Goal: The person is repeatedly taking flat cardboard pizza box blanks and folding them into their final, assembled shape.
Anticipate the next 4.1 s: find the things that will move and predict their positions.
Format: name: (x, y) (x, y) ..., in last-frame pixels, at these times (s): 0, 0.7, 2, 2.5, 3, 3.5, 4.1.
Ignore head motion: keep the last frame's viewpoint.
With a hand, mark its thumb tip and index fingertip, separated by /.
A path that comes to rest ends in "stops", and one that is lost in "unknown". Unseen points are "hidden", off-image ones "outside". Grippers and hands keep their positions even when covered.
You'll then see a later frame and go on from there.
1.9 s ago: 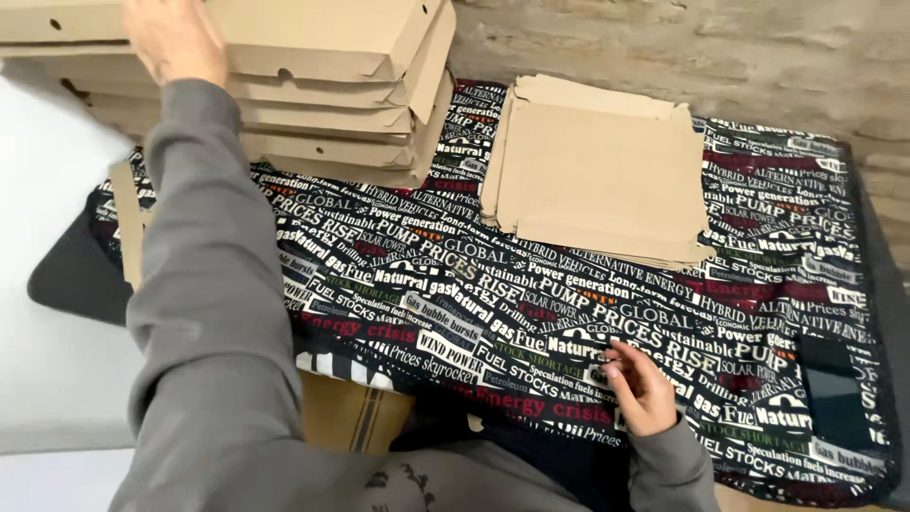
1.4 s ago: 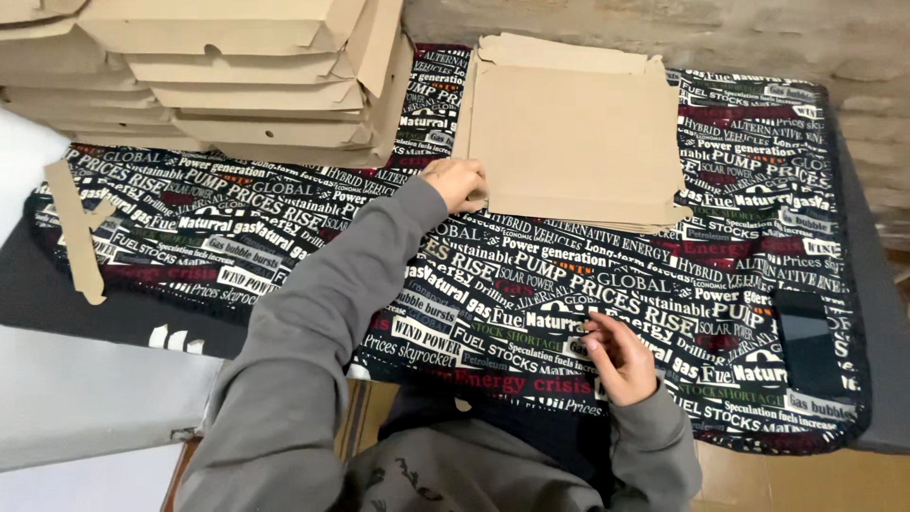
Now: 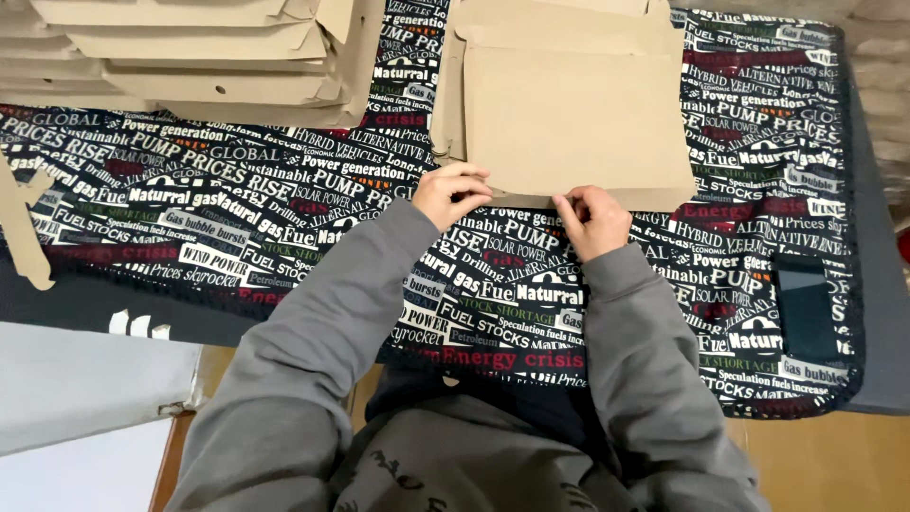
brown cardboard pizza box lid: (572, 125) (508, 92) (527, 125) (517, 89) (518, 90) (537, 125) (533, 195)
left hand: (486, 194)/(490, 187) (403, 136)/(399, 121) (514, 241)/(504, 216) (418, 154)/(422, 148) (414, 151)/(414, 143) (419, 177)/(418, 169) (391, 204)/(397, 192)
right hand: (555, 197)/(568, 198) (639, 183)/(644, 166) (541, 222)/(554, 207) (627, 188)/(636, 165) (610, 187)/(609, 171) (652, 175)/(654, 166) (666, 177)/(677, 156)

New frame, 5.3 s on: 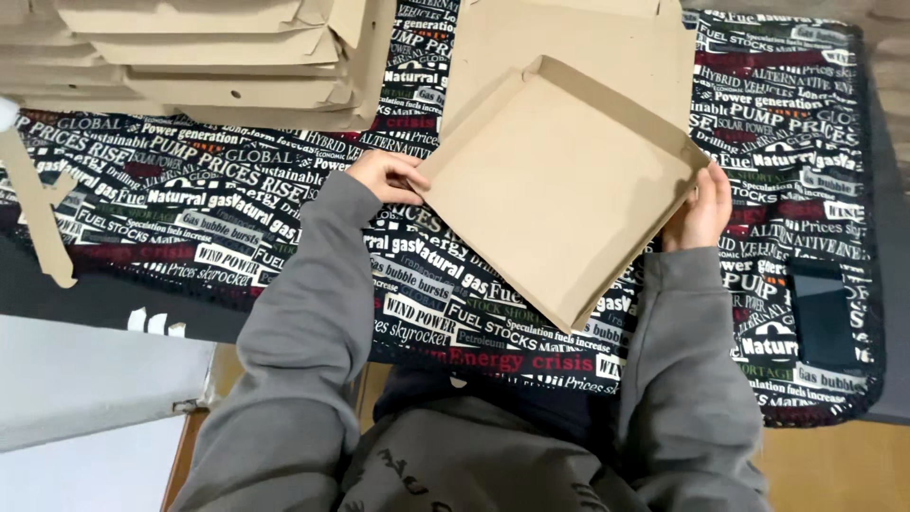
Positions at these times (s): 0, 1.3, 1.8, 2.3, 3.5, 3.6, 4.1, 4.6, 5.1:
brown cardboard pizza box lid: (562, 192) (577, 192) (569, 122) outside hidden hidden hidden hidden hidden
brown cardboard pizza box base: (597, 40) (597, 40) (597, 40) (597, 40) (570, 88) (568, 91) (564, 101) (553, 115) (555, 110)
left hand: (417, 204)/(425, 183) (441, 214)/(446, 213) (427, 171)/(430, 167) outside (447, 156)/(449, 144) (445, 156)/(450, 142) (464, 127)/(472, 131) (460, 182)/(465, 173) (474, 186)/(476, 172)
right hand: (703, 170)/(709, 162) (705, 173)/(720, 158) (731, 176)/(738, 159) (691, 172)/(708, 161) (607, 195)/(615, 175) (607, 195)/(615, 176) (598, 194)/(607, 172) (591, 197)/(594, 184) (591, 198)/(593, 182)

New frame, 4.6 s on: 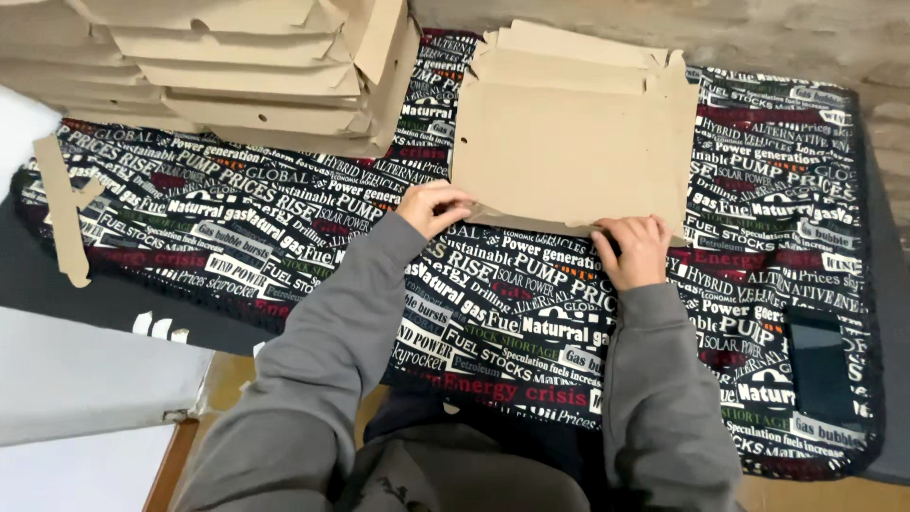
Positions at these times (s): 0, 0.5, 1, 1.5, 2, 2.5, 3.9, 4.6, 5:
brown cardboard pizza box base: (562, 154) (564, 149) (533, 144) (544, 148) (571, 144) (571, 150) (535, 159) (549, 151) (569, 148)
left hand: (469, 210)/(475, 202) (482, 215)/(486, 201) (470, 205)/(479, 187) (523, 254)/(513, 223) (525, 246)/(512, 243) (517, 249)/(519, 233) (494, 236)/(486, 214) (518, 257)/(513, 254) (519, 246)/(513, 246)
right hand: (595, 233)/(599, 220) (595, 233)/(598, 218) (610, 242)/(597, 226) (554, 247)/(552, 243) (552, 240)/(556, 234) (539, 253)/(534, 229) (605, 258)/(594, 237) (564, 233)/(570, 229) (566, 230)/(573, 226)

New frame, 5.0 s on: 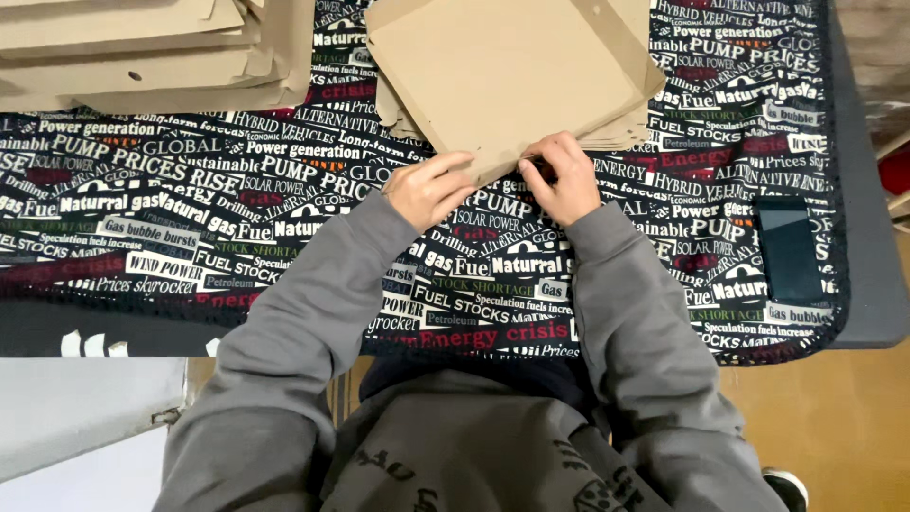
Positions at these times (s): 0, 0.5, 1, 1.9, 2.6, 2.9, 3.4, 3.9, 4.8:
brown cardboard pizza box base: (509, 64) (507, 64) (457, 49) (484, 81) (513, 69) (512, 71) (497, 59) (481, 44) (485, 60)
left hand: (472, 188)/(467, 189) (471, 188)/(460, 172) (361, 127)/(354, 105) (456, 191)/(440, 161) (463, 187)/(452, 185) (464, 187)/(455, 186) (426, 165)/(421, 156) (385, 135)/(379, 102) outside
right hand: (521, 161)/(527, 155) (507, 176)/(505, 166) (569, 141)/(573, 123) (523, 175)/(537, 164) (519, 173)/(532, 167) (521, 172)/(530, 167) (546, 156)/(553, 135) (547, 157)/(559, 139) (552, 141)/(565, 134)

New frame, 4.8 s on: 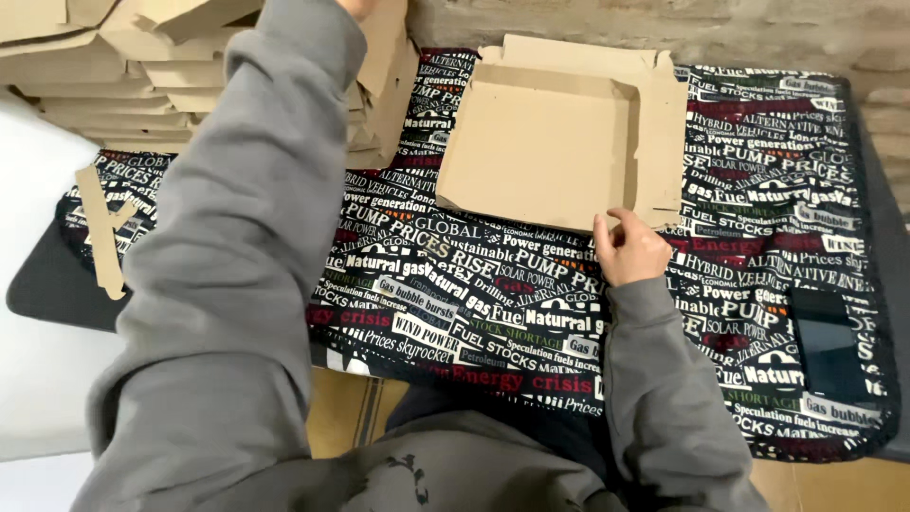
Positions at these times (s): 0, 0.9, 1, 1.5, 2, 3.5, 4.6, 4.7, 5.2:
brown cardboard pizza box lid: hidden (568, 114) (569, 127) (576, 109) (552, 133) stops
brown cardboard pizza box base: (543, 149) (548, 216) (548, 216) (548, 216) (548, 216) hidden hidden hidden hidden
left hand: (439, 17)/outside (470, 140)/(461, 137) (474, 151)/(466, 148) (471, 144)/(454, 125) (480, 171)/(448, 147) (458, 213)/(462, 172) (475, 204)/(462, 165) (476, 209)/(465, 165) (462, 201)/(475, 165)
right hand: (595, 219)/(607, 214) (672, 206)/(682, 191) (674, 205)/(684, 188) (663, 197)/(684, 175) (626, 206)/(650, 180) (618, 256)/(623, 211) (602, 244)/(620, 215) (602, 245)/(619, 215) (594, 249)/(613, 207)

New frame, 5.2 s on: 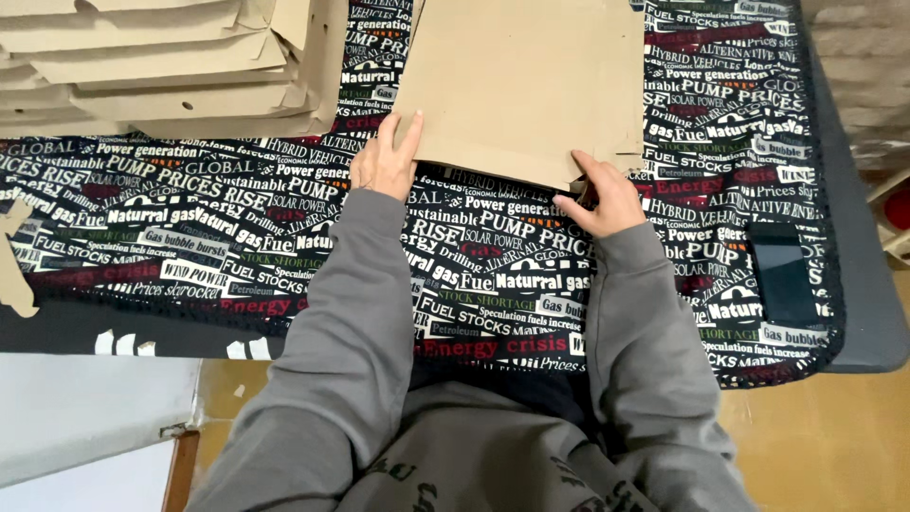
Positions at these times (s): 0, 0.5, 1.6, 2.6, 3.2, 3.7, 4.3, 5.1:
brown cardboard pizza box lid: (505, 78) (502, 83) (494, 78) (509, 81) (520, 79) outside outside hidden
left hand: (413, 159)/(423, 116) (468, 170)/(485, 133) (484, 172)/(487, 140) (446, 162)/(407, 107) (448, 170)/(422, 130) (375, 100)/(299, 71) outside (419, 137)/(421, 135)
right hand: (558, 198)/(574, 151) (560, 195)/(570, 150) (567, 184)/(590, 150) (598, 160)/(604, 158) (622, 158)/(619, 118) (652, 154)/(622, 123) (591, 164)/(576, 146) (559, 185)/(566, 157)

